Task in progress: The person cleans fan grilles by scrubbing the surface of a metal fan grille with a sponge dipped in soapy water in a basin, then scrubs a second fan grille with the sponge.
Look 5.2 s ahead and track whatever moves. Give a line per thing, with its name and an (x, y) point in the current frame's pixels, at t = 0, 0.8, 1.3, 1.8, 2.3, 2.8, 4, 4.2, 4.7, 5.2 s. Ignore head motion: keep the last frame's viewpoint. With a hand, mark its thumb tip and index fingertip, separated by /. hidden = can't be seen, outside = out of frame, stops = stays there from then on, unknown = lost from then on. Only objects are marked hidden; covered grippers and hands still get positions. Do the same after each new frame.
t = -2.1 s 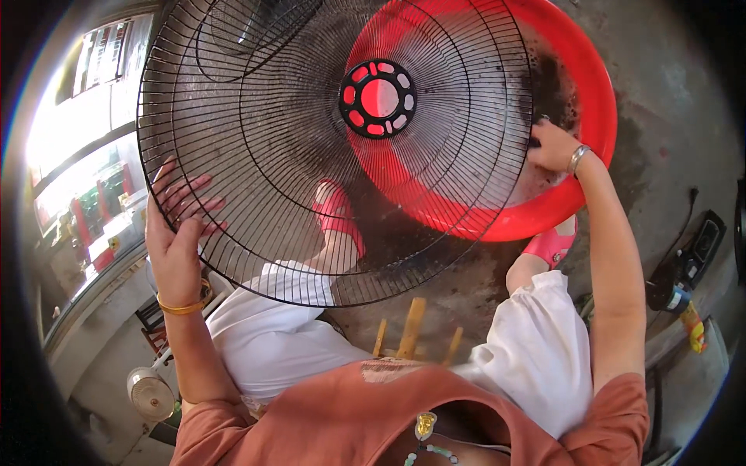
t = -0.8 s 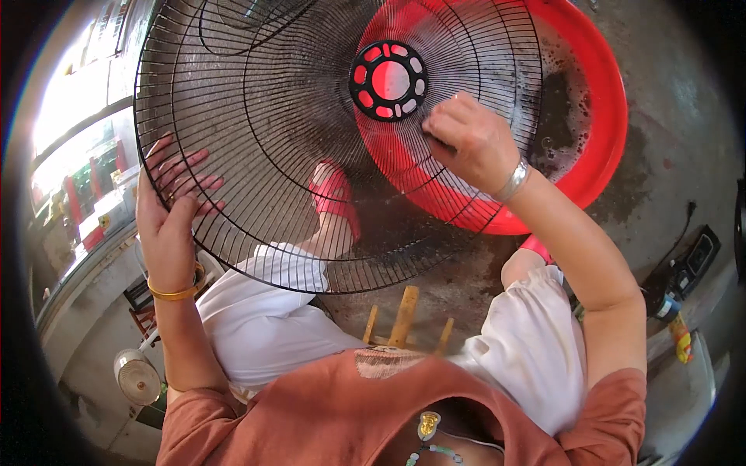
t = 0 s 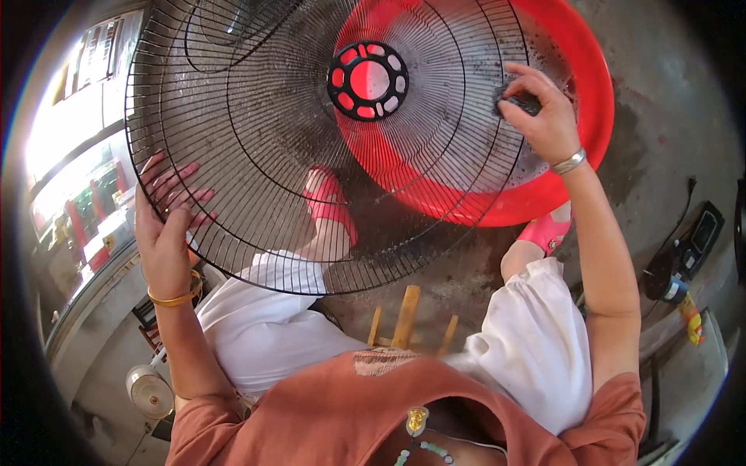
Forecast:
black wire fan grille: (353, 86) (345, 90) (342, 81) (345, 82) (351, 75) (349, 81) (360, 60) (363, 40) (368, 28) (378, 37)
dark steel wool sponge: (516, 101) (534, 79) (480, 117) (505, 125) (492, 144) (494, 116) (506, 89) (491, 64) (471, 93) (409, 174)
left hand: (178, 205)/(165, 153) (182, 213)/(166, 162) (175, 209)/(159, 153) (171, 186)/(158, 152) (166, 183)/(150, 149) (169, 188)/(153, 152) (165, 199)/(138, 160) (158, 202)/(124, 165) stops
right hand: (505, 106)/(511, 97) (534, 88)/(537, 68) (477, 125)/(476, 104) (504, 140)/(497, 127) (495, 149)/(486, 136) (487, 132)/(480, 124) (525, 102)/(508, 95) (491, 88)/(483, 81) (491, 95)/(483, 86) (423, 178)/(414, 162)

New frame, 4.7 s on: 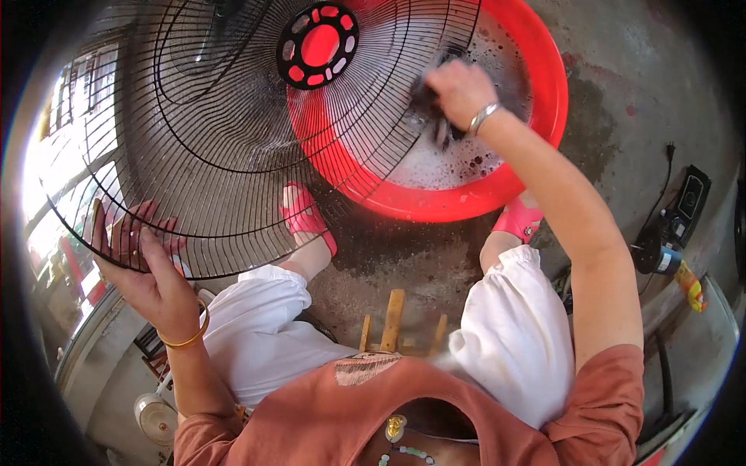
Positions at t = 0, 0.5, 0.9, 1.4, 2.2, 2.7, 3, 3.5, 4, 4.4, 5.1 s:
black wire fan grille: (303, 50) (312, 57) (315, 55) (313, 57) (311, 56) (306, 55) (310, 57) (303, 62) (311, 68) (299, 77) (298, 69)
dark steel wool sponge: (424, 93) (372, 180) (427, 96) (443, 75) (419, 122) (401, 143) (349, 93) (327, 111) (326, 132) (399, 166) (376, 182)
left hand: (142, 232)/(108, 203) (137, 234)/(104, 203) (146, 229)/(111, 199) (150, 225)/(117, 195) (164, 221)/(129, 194) (162, 214)/(127, 183) (161, 216)/(125, 185) (157, 217)/(122, 185) (162, 216)/(133, 182) (146, 218)/(117, 182) (242, 237)/(230, 206)
right hand: (444, 93)/(435, 85) (386, 183)/(375, 168) (438, 100)/(427, 93) (443, 95)/(434, 91) (430, 131)/(420, 119) (403, 151)/(400, 132) (346, 119)/(345, 93) (327, 134)/(324, 107) (325, 160)/(322, 134) (411, 162)/(406, 152) (374, 191)/(375, 173)

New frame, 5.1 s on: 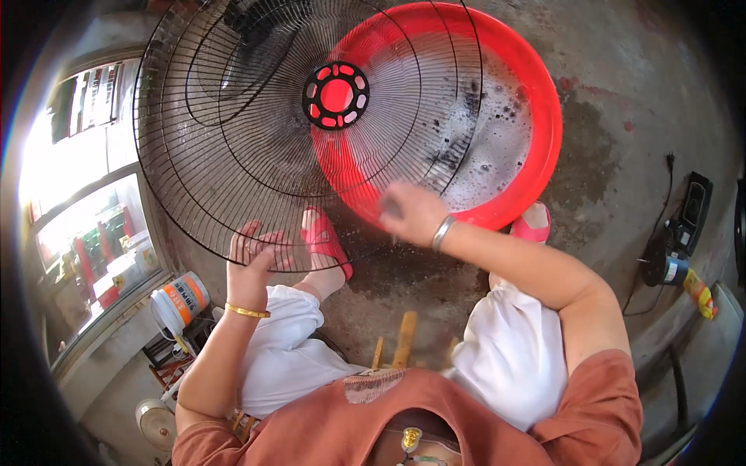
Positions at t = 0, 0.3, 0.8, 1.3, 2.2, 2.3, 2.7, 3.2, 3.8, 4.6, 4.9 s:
black wire fan grille: (322, 100) (327, 87) (330, 92) (335, 89) (328, 109) (324, 104) (326, 102) (329, 106) (326, 108) (327, 103) (329, 100)
dark steel wool sponge: (392, 206) (457, 96) (413, 189) (449, 126) (448, 139) (438, 160) (429, 177) (445, 157) (426, 101) (453, 131) (510, 96)
left hand: (267, 250)/(256, 221) (237, 239)/(235, 213) (233, 238)/(228, 212) (232, 231)/(229, 208) (214, 214)/(194, 188) (223, 223)/(191, 194) (224, 231)/(186, 194) (214, 228)/(180, 191) (212, 225)/(181, 187) (203, 226)/(172, 187) (197, 223)/(165, 185)
right hand: (390, 214)/(391, 198) (462, 120)/(452, 113) (419, 193)/(415, 179) (458, 136)/(455, 130) (451, 156)/(449, 150) (440, 171)/(438, 164) (439, 183)/(433, 175) (442, 165)/(443, 158) (425, 109)/(426, 91) (457, 147)/(454, 136) (505, 132)/(503, 120)

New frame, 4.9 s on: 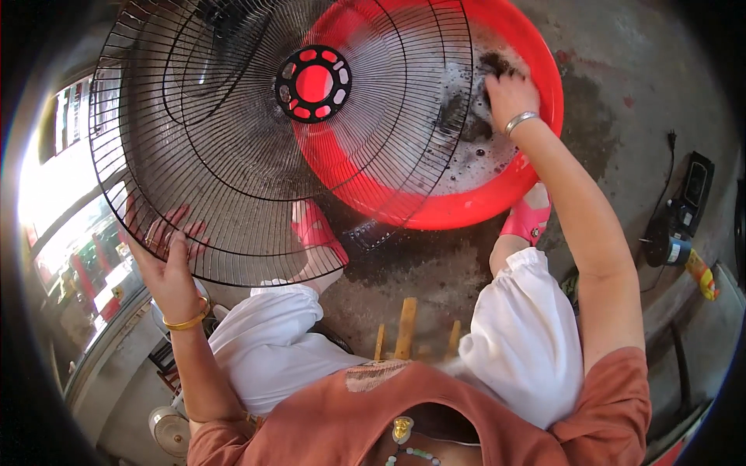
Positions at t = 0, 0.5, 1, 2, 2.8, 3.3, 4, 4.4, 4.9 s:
black wire fan grille: (298, 89) (290, 91) (300, 111) (297, 96) (296, 134) (300, 116) (297, 115) (291, 92) (294, 82)
dark steel wool sponge: (497, 70) (413, 146) (433, 134) (448, 80) (449, 118) (445, 118) (439, 155) (425, 101) (428, 96)
left hand: (174, 237)/(138, 203) (171, 236)/(137, 199) (173, 236)/(141, 199) (184, 234)/(144, 206) (193, 273)/(138, 238) (167, 254)/(121, 207) (161, 249)/(117, 207) (142, 245)/(93, 214) (150, 242)/(96, 216)
right hand: (493, 107)/(490, 95) (426, 150)/(417, 141) (431, 149)/(432, 135) (452, 90)/(443, 85) (443, 138)/(445, 130) (452, 121)/(442, 115) (447, 158)/(442, 148) (428, 112)/(426, 105) (435, 113)/(429, 108)

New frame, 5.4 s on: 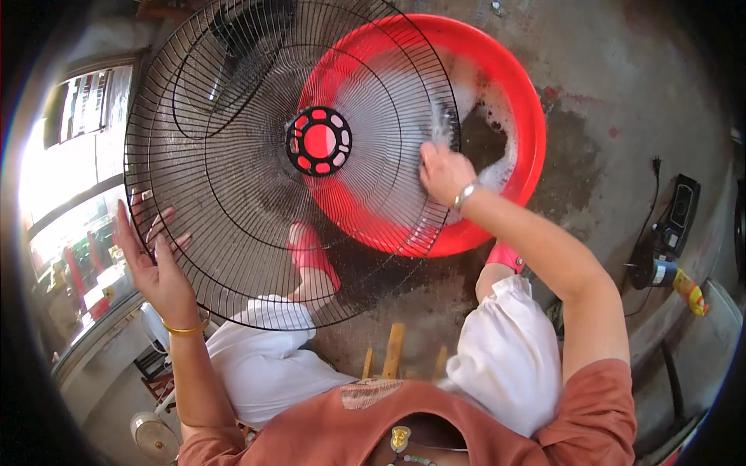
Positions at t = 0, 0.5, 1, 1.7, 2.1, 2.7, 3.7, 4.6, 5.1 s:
black wire fan grille: (305, 146) (307, 145) (300, 146) (307, 134) (308, 134) (312, 131) (297, 129) (301, 126) (301, 135)
dark steel wool sponge: (431, 144) (444, 134) (427, 200) (435, 64) (397, 233) (411, 118) (486, 105) (436, 104) (434, 159)
left hand: (154, 237)/(125, 198) (161, 237)/(132, 198) (193, 257)/(151, 222) (184, 248)/(142, 215) (182, 247)/(141, 213) (184, 243)/(144, 209) (158, 249)/(120, 216) (164, 241)/(126, 205) (162, 244)/(125, 204)
right hand: (423, 167)/(424, 159) (444, 147)/(440, 140) (421, 215)/(428, 201) (438, 82)/(431, 74) (406, 238)/(400, 217) (408, 131)/(415, 110) (486, 119)/(482, 102) (437, 122)/(435, 108) (437, 172)/(431, 162)

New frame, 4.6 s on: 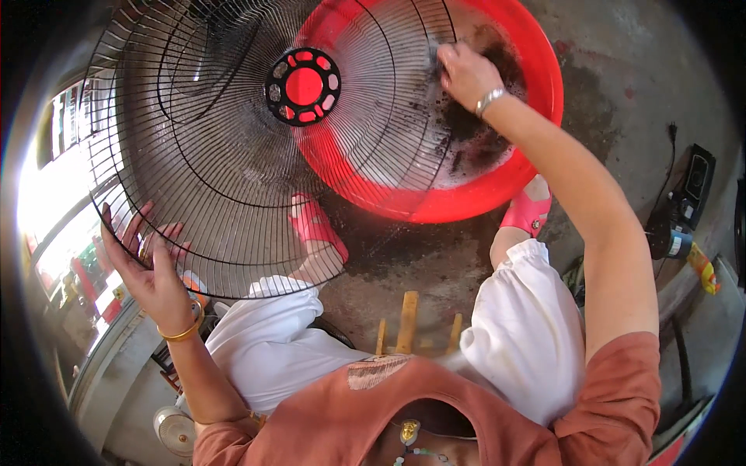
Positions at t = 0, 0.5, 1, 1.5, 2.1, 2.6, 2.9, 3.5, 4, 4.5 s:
black wire fan grille: (289, 91) (290, 100) (294, 106) (289, 107) (298, 115) (303, 108) (301, 110) (305, 102) stops
dark steel wool sponge: (438, 58) (440, 116) (450, 120) (439, 133) (424, 197) (442, 45) (422, 205) (451, 57) (406, 216) (422, 173)
left hand: (152, 236)/(110, 207) (152, 239)/(110, 205) (195, 251)/(146, 215) (171, 254)/(119, 225) (166, 252)/(117, 209) (166, 244)/(117, 202) (164, 244)/(117, 202) (156, 236)/(109, 200) stops
right hand: (441, 77)/(438, 63) (444, 130)/(437, 119) (444, 141)/(448, 131) (442, 139)/(435, 132) (424, 203)/(430, 187) (447, 62)/(445, 50) (429, 209)/(432, 193) (453, 77)/(449, 71) (419, 215)/(415, 205) (418, 179)/(419, 171)

